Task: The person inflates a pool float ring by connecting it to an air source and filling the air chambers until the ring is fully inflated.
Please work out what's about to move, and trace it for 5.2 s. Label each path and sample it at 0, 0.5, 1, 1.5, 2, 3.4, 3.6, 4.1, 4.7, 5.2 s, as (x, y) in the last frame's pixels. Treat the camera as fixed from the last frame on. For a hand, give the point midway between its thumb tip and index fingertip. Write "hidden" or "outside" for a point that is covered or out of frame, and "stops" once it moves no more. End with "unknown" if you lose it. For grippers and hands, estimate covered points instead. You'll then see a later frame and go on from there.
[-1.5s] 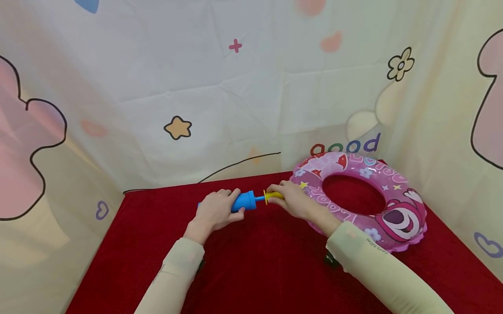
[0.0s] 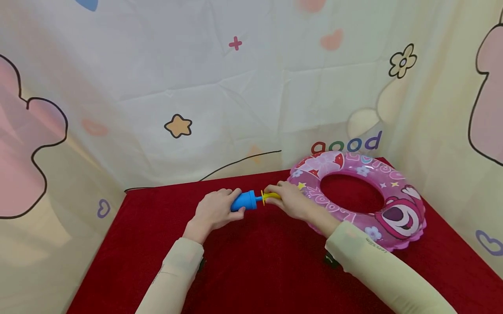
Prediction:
blue and yellow hand pump: (246, 201) (238, 204) (227, 203) (246, 200) (235, 202) (242, 200) (230, 202) (229, 204) (252, 202) (251, 207)
pink inflatable pool ring: (357, 199) (363, 196) (366, 195) (355, 199) (363, 197) (362, 196) (366, 195) (369, 196) (360, 199) (359, 202)
left hand: (245, 200) (236, 203) (226, 204) (245, 200) (234, 202) (241, 201) (229, 202) (229, 203) (251, 201) (252, 206)
right hand: (267, 196) (275, 194) (275, 194) (266, 195) (274, 194) (274, 193) (277, 192) (278, 193) (268, 197) (279, 195)

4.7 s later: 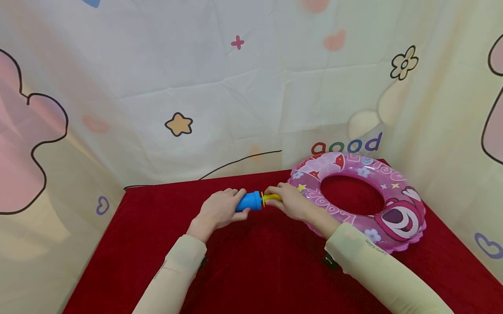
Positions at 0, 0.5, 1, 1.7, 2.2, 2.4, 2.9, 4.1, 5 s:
blue and yellow hand pump: (250, 201) (249, 206) (250, 211) (252, 220) (225, 206) (226, 198) (214, 204) (200, 232) (200, 232)
left hand: (249, 201) (250, 206) (259, 207) (264, 215) (238, 194) (232, 188) (220, 186) (257, 207) (296, 196)
right hand: (267, 197) (277, 195) (297, 200) (297, 200) (297, 196) (299, 195) (298, 195) (303, 194) (308, 192)

